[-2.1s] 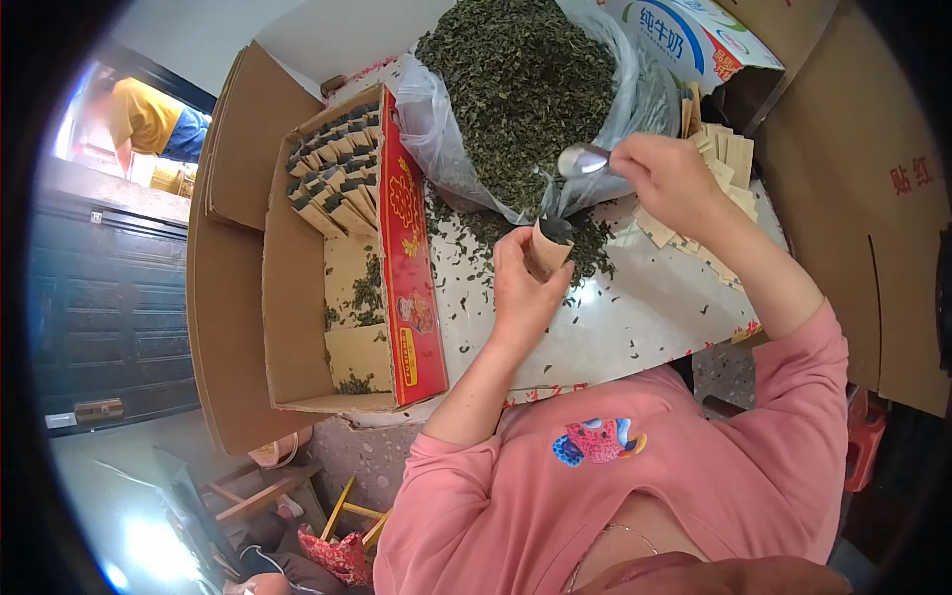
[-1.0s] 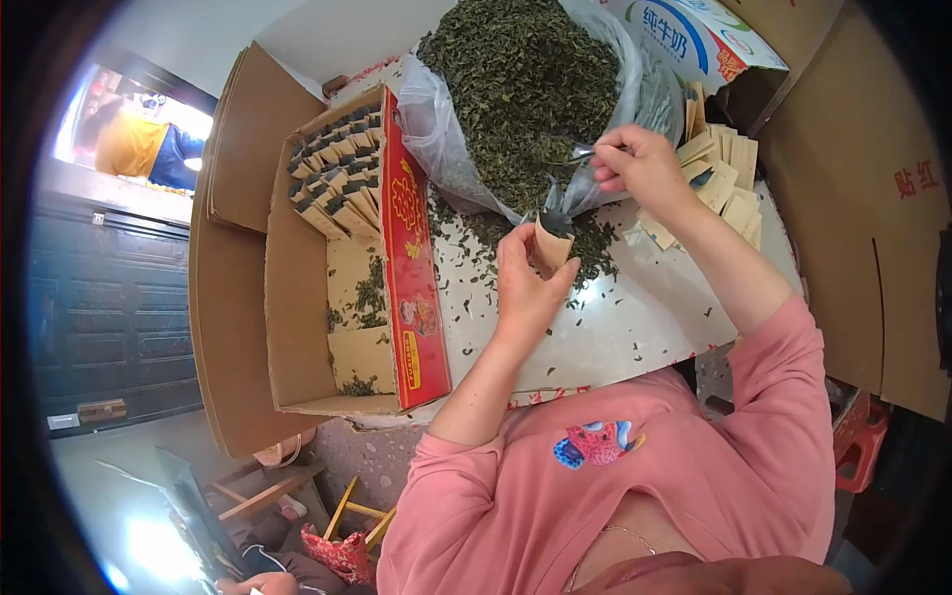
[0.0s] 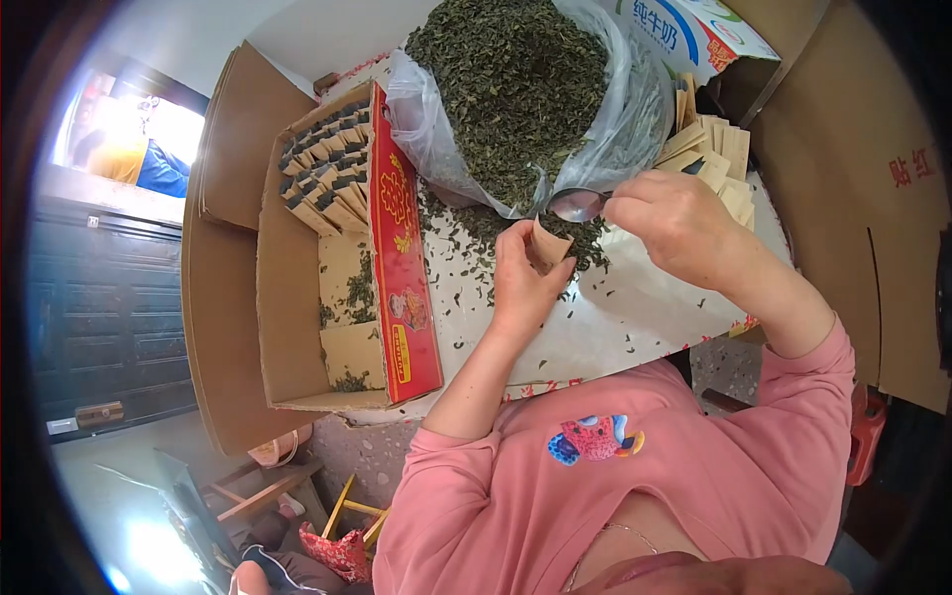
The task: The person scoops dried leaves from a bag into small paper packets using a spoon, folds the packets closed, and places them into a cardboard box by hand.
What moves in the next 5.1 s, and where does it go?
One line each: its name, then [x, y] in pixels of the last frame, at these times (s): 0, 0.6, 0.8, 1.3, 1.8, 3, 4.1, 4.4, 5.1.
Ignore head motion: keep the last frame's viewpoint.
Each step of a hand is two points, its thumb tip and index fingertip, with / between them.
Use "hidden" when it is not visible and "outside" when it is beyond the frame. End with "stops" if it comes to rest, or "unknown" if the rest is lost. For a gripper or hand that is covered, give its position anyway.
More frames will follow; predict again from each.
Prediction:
metal spoon: [580, 204] [594, 218] [618, 230] [609, 268] [616, 276] [648, 282] [754, 254] [748, 248] [641, 253]
small brown paper packet: [549, 244] [542, 257] [529, 267] [290, 247] [318, 222] [318, 177] hidden hidden hidden
small brown paper packet: hidden hidden hidden [725, 221] [725, 221] [725, 221] [735, 225] [690, 248] [613, 259]
left hand: [570, 262]/[536, 226] [562, 272]/[528, 238] [550, 284]/[500, 240] [324, 254]/[296, 245] [347, 229]/[320, 218] [340, 182]/[324, 163] [727, 264]/[708, 209] [679, 275]/[675, 223] [618, 277]/[602, 227]
right hand: [639, 222]/[625, 217] [647, 236]/[642, 232] [660, 247]/[657, 242] [649, 274]/[643, 273] [653, 283]/[648, 282] [682, 295]/[677, 292] [764, 281]/[767, 276] [762, 285]/[766, 277] [672, 282]/[664, 272]

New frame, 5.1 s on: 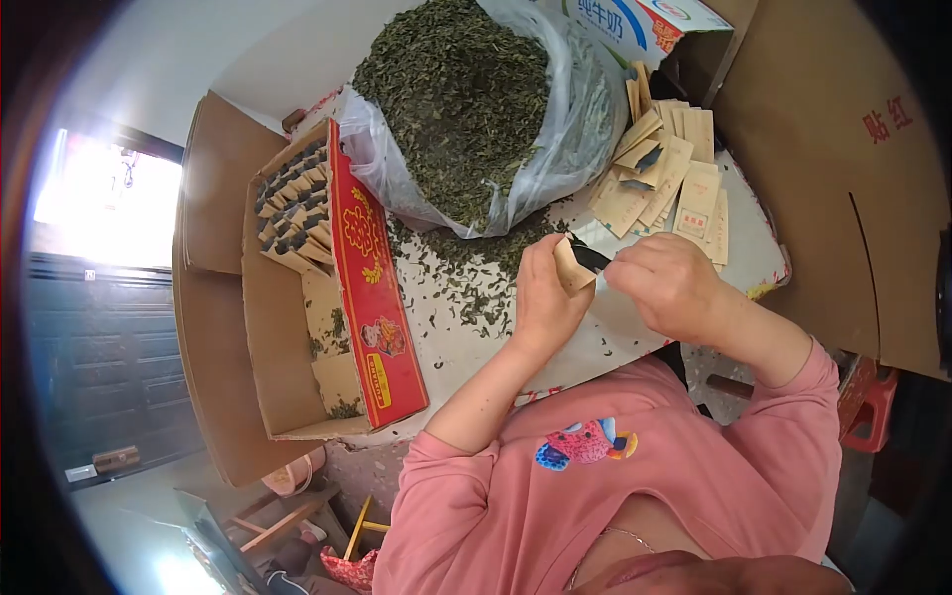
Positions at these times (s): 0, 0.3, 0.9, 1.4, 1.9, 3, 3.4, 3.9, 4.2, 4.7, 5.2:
metal spoon: [592, 259] [567, 257] [551, 253] [515, 228] [469, 192] [509, 164] [530, 192] [523, 220] [516, 224] [441, 203] [488, 146]
small brown paper packet: [573, 266] [552, 265] [539, 267] [505, 264] [497, 263] [493, 243] [499, 240] [512, 246] [510, 247] [503, 266] [498, 264]
left hand: [582, 283]/[558, 235] [562, 280]/[539, 242] [555, 282]/[523, 249] [529, 265]/[490, 249] [522, 265]/[480, 248] [522, 249]/[477, 230] [526, 249]/[484, 231] [531, 253]/[491, 233] [529, 255]/[489, 235] [522, 272]/[487, 253] [520, 268]/[484, 250]
right hand: [629, 285]/[618, 275] [583, 255]/[589, 255] [573, 263]/[571, 256] [567, 239]/[557, 231] [496, 170]/[494, 179] [547, 147]/[540, 152] [571, 169]/[565, 178] [566, 219]/[564, 216] [576, 240]/[559, 234] [462, 177]/[459, 190] [519, 126]/[517, 136]

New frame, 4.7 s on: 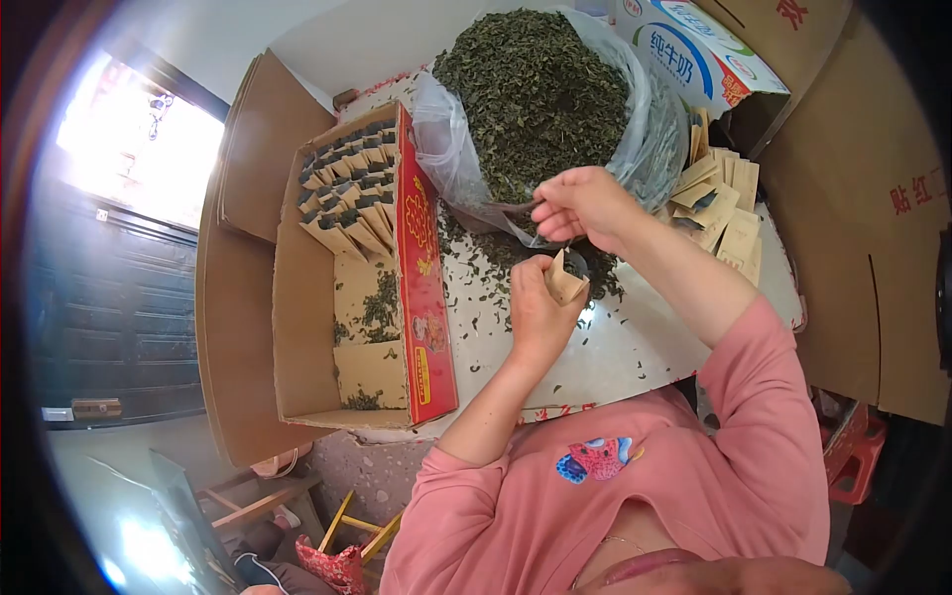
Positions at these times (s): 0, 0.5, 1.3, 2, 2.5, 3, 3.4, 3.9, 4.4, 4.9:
metal spoon: [516, 208] [568, 162] [571, 164] [607, 242] [595, 260] [598, 273] [622, 250] [660, 268] [650, 285] [639, 293]
small brown paper packet: [564, 280] [560, 277] [558, 266] [570, 268] [578, 279] [581, 287] [569, 286] [521, 297] [318, 248] [329, 239]
left hand: [578, 288]/[550, 265] [578, 284]/[547, 261] [584, 272]/[542, 246] [591, 276]/[556, 249] [596, 288]/[566, 254] [597, 296]/[572, 262] [588, 294]/[555, 262] [554, 326]/[500, 262] [339, 250]/[319, 252] [348, 245]/[324, 240]
right hand: [542, 187]/[536, 199] [601, 150]/[596, 158] [607, 164]/[598, 165] [637, 229]/[635, 232] [633, 299]/[631, 288] [643, 307]/[640, 296] [678, 281]/[667, 269] [700, 284]/[694, 279] [685, 299]/[679, 295] [673, 305]/[668, 302]

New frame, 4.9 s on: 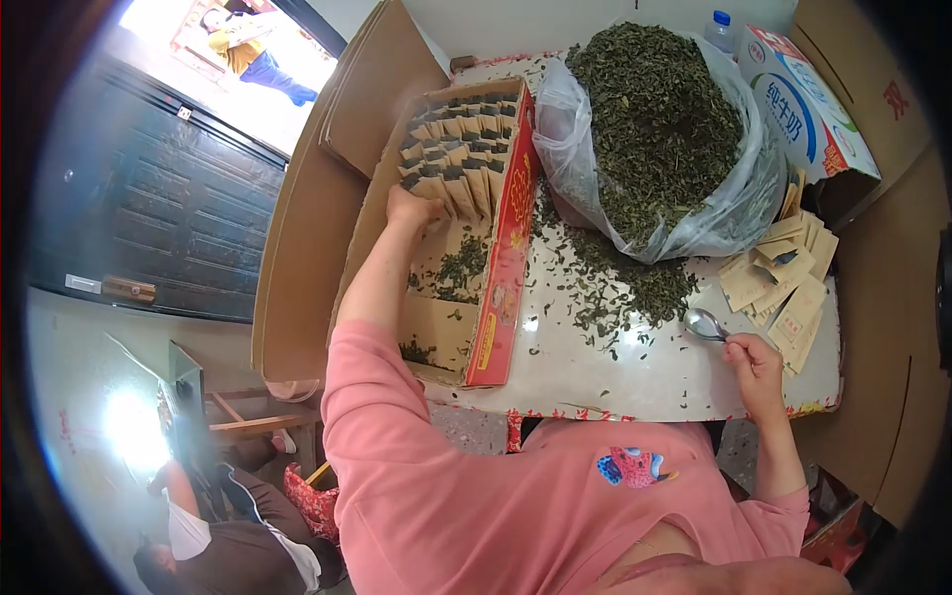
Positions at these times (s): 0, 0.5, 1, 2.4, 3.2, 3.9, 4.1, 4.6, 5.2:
metal spoon: [707, 326] [709, 336] [709, 338] [803, 355] [796, 355] [745, 345] [734, 356] [712, 335] [702, 305]
small brown paper packet: [799, 312] [799, 312] [799, 312] [800, 313] [721, 323] [700, 333] [706, 341] [692, 330] [667, 303]
left hand: [440, 201]/[417, 190] [431, 199]/[412, 193] [413, 178]/[392, 158] [786, 348]/[780, 307] [698, 343]/[715, 295] [683, 343]/[700, 296] [688, 349]/[712, 305] [680, 337]/[690, 306] [676, 314]/[667, 285]
right hand: [733, 347]/[730, 343] [735, 356]/[731, 351] [734, 358]/[730, 352] [801, 382]/[805, 373] [804, 395]/[811, 386] [764, 385]/[764, 372] [749, 370]/[747, 361] [730, 331]/[724, 334] [746, 298]/[739, 306]

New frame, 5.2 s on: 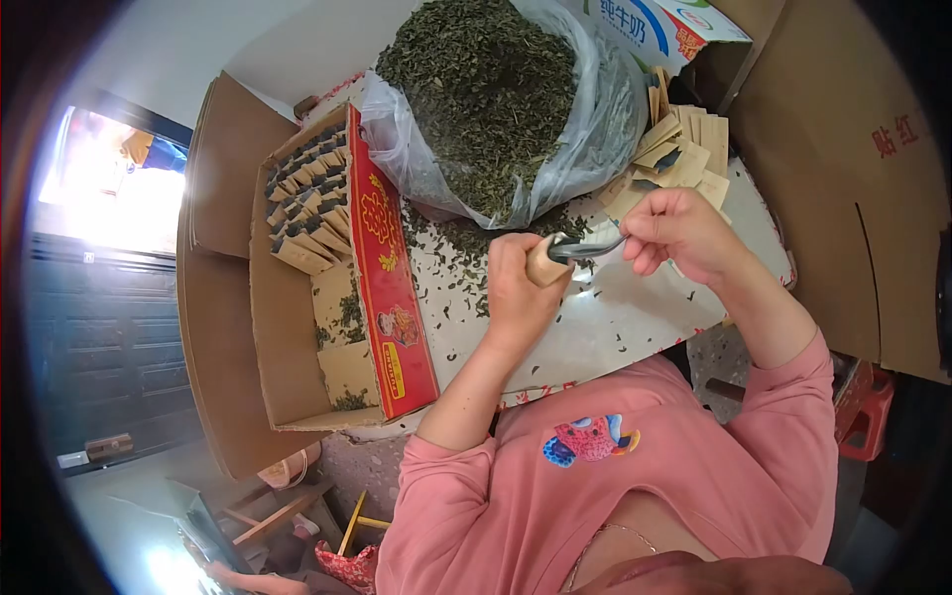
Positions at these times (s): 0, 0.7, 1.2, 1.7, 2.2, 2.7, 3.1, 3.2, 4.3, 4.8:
metal spoon: [582, 248] [516, 146] [511, 131] [508, 128] [538, 174] [541, 204] [530, 217] [531, 212] [545, 147] [586, 191]
small brown paper packet: [547, 260] [509, 241] [511, 230] [506, 228] [509, 227] [524, 232] [523, 236] [520, 237] [530, 234] [551, 240]
left hand: [566, 267]/[540, 243] [536, 246]/[499, 226] [540, 237]/[497, 216] [535, 232]/[492, 214] [538, 236]/[492, 217] [546, 242]/[504, 216] [548, 244]/[506, 220] [547, 244]/[505, 220] [561, 242]/[515, 218] [580, 249]/[537, 224]
right hand: [628, 222]/[625, 233] [536, 130]/[535, 136] [535, 122]/[530, 122] [537, 128]/[531, 129] [582, 161]/[573, 166] [575, 195]/[572, 193] [584, 227]/[580, 224] [582, 221]/[575, 218] [580, 136]/[575, 139] [628, 176]/[623, 184]

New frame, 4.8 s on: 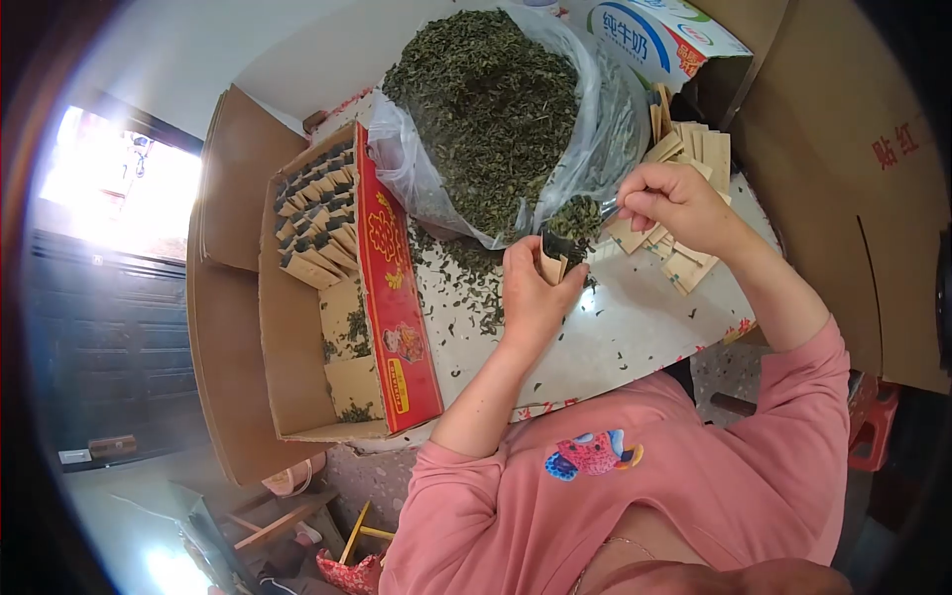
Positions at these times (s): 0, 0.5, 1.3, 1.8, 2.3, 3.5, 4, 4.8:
metal spoon: [586, 214] [568, 246] [561, 271] [635, 242] [625, 275] [646, 292] [749, 257] [706, 285]
small brown paper packet: [553, 260] [559, 267] [557, 282] [541, 292] [313, 273] hidden hidden hidden
small brown paper packet: hidden hidden hidden hidden hidden [694, 265] [701, 268] [650, 269]
left hand: [582, 269]/[540, 244] [586, 276]/[544, 243] [572, 295]/[542, 258] [563, 312]/[513, 261] [347, 276]/[318, 261] [435, 231]/[420, 197] [700, 288]/[685, 243] [641, 304]/[626, 255]
right hand: [627, 199]/[623, 207] [617, 255]/[611, 252] [619, 298]/[605, 285] [681, 266]/[674, 259] [667, 287]/[659, 282] [682, 306]/[675, 303] [765, 283]/[760, 276] unknown

